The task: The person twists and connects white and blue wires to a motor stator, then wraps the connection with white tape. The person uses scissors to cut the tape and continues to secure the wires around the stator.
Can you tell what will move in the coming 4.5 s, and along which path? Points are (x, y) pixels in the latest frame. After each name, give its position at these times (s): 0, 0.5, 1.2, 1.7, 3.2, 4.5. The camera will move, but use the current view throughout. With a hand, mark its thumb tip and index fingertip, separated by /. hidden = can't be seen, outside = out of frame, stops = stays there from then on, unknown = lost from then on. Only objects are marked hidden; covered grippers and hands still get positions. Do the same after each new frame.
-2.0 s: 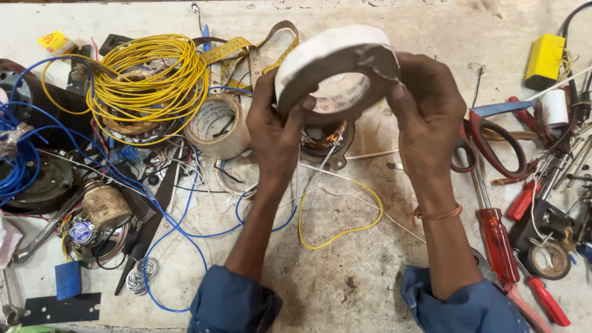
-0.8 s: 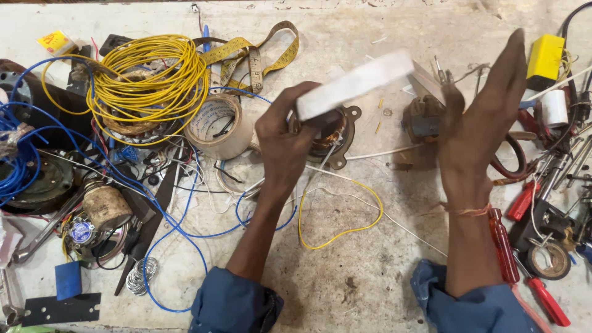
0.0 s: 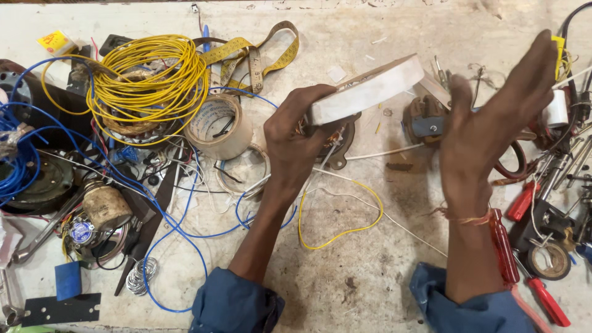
white tape roll: (366, 90) (379, 88) (356, 79) (314, 91) (314, 100) (313, 96)
left hand: (341, 121)/(331, 88) (349, 128)/(347, 93) (344, 124)/(337, 83) (330, 125)/(328, 92) (328, 145)/(326, 100) (311, 134)/(310, 98)
right hand: (465, 80)/(505, 56) (342, 138)/(345, 127) (362, 123)/(384, 105) (340, 124)/(345, 105) (351, 119)/(356, 106) (326, 129)/(339, 133)

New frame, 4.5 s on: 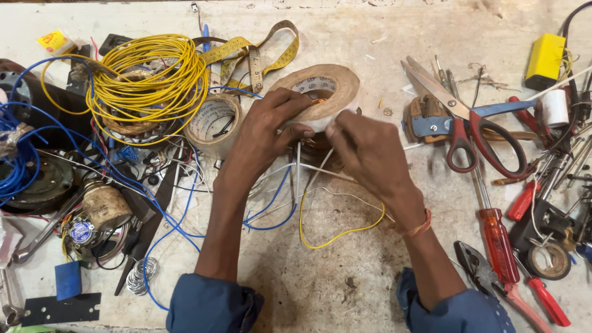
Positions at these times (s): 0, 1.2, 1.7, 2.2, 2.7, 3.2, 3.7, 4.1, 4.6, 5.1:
white tape roll: (313, 96) (311, 96) (309, 97) (313, 98) (319, 98) (338, 95) (342, 96) (340, 91) (331, 85) (328, 88)
red-handled scissors: (462, 116) (462, 116) (462, 116) (455, 109) (340, 80) (379, 69) (406, 69) (328, 157) (339, 167) (341, 168)
left hand: (311, 134)/(309, 98) (318, 126)/(309, 102) (309, 122)/(304, 119) (308, 120)/(307, 122) (317, 103)/(313, 101) (299, 96)/(297, 102) (304, 90)/(304, 94) (286, 80)/(286, 74) (260, 73)/(266, 68) (255, 73)/(260, 63)
right hand: (326, 129)/(339, 133) (326, 148)/(341, 148) (356, 149)/(362, 126) (448, 134)/(475, 127) (330, 126)/(357, 74) (376, 84)/(386, 63) (379, 129)/(416, 73) (354, 203)/(317, 174) (370, 181)/(334, 196) (375, 206)/(341, 201)

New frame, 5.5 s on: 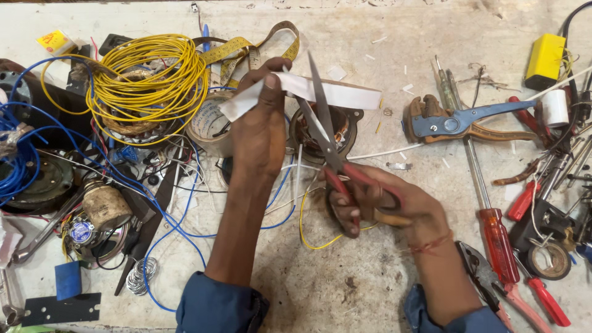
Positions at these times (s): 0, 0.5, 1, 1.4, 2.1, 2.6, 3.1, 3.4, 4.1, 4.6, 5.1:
white tape roll: (335, 94) (340, 96) (361, 105) (372, 106) (375, 108) (451, 83) (444, 89) stops
red-handled scissors: (333, 157) (326, 139) (346, 122) (388, 111) (433, 96) stops
strip of white tape: hidden hidden (256, 99) (270, 102) (269, 107) (279, 113) (301, 128) (313, 132) (344, 126) (340, 146) (337, 149)
left hand: (269, 80)/(275, 77) (280, 85)/(289, 82) (257, 86)/(263, 79) (275, 93)/(280, 83) (277, 97)/(286, 99) (293, 103)/(304, 101) (324, 121)/(337, 120) (335, 134)/(347, 132) (271, 117)/(269, 94) (305, 154)/(294, 132) (295, 142)/(294, 129)
right hand: (361, 171)/(325, 180) (389, 151)/(307, 163) (411, 150)/(327, 145) (356, 161)/(374, 102) (391, 135)/(402, 111) (418, 126)/(430, 96) (344, 152)/(340, 123) (347, 148)/(348, 132) (388, 123)/(392, 123) (353, 145)/(369, 139) (346, 147)/(362, 144)

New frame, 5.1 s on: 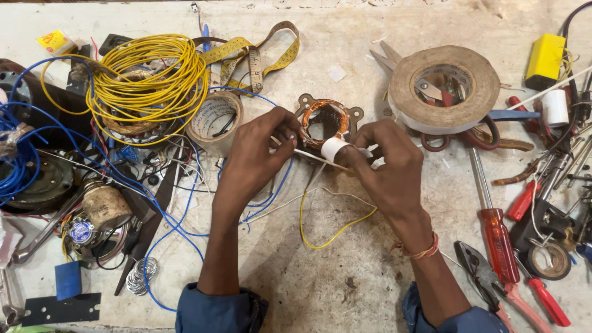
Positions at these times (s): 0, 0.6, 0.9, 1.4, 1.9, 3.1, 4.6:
strip of white tape: (337, 149) (337, 149) (335, 149) (324, 155) hidden (306, 139) (331, 145)
blue wire with white sleeve: (276, 192) (272, 201) (275, 196) (199, 116) (198, 133) stops
left hand: (295, 142)/(294, 128) (289, 163)/(280, 143) (279, 144)/(280, 126) (286, 94)/(300, 83) (311, 163)/(309, 138) (297, 134)/(289, 131) (305, 149)/(321, 133)
right hand: (346, 146)/(362, 143) (346, 147)/(362, 145) (345, 148)/(360, 147) (329, 152)/(353, 158) (319, 153)/(336, 169) (317, 155)/(333, 160) (340, 153)/(342, 137)

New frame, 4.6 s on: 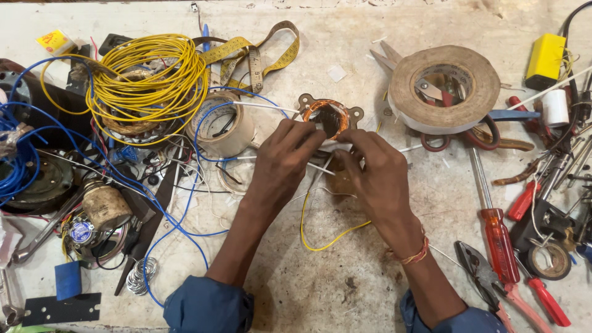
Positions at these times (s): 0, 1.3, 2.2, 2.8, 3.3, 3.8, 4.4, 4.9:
strip of white tape: (331, 145) (328, 142) (318, 142) (310, 139) (310, 139) (310, 139) (312, 142) (324, 142)
blue wire with white sleeve: (198, 134) (198, 134) (198, 134) (198, 134) (198, 134) (199, 134) (278, 190) (298, 217)
left hand: (305, 149)/(321, 133) (317, 154)/(322, 135) (309, 147)/(316, 126) (293, 129)/(294, 112) (287, 142)/(295, 113) (265, 130)/(272, 104) (271, 143)/(276, 131) (301, 158)/(306, 148)
right hand: (340, 153)/(342, 137) (348, 147)/(332, 129) (334, 145)/(332, 134) (322, 147)/(329, 137) (322, 147)/(330, 137) (327, 146)/(330, 137) (329, 150)/(332, 136) (309, 164)/(310, 145)

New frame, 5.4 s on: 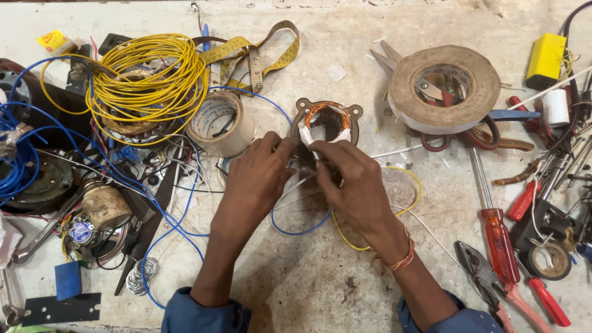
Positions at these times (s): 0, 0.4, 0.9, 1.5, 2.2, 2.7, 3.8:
strip of white tape: (319, 142) (316, 142) (314, 142) (308, 137) (310, 137) hidden (339, 134)
blue wire with white sleeve: (296, 232) (301, 228) (291, 229) (294, 222) (302, 203) (349, 178) (340, 149)
yellow wire with white sleeve: (356, 247) (361, 240) (359, 244) (338, 250) (338, 240) (340, 237) (361, 241)
thin white wire: (418, 220) (418, 219) (418, 219) (418, 225) (421, 226) (423, 228) (347, 194)
left hand: (292, 174)/(292, 149) (310, 179)/(306, 169) (299, 158)/(297, 158) (295, 142)/(304, 147) (300, 141)/(304, 130) (300, 142)/(321, 114) (305, 149)/(323, 135)
right hand: (320, 164)/(314, 144) (324, 163)/(318, 143) (326, 163)/(317, 145) (322, 154)/(317, 139) (321, 152)/(320, 139) (327, 155)/(322, 140) (353, 157)/(345, 143)

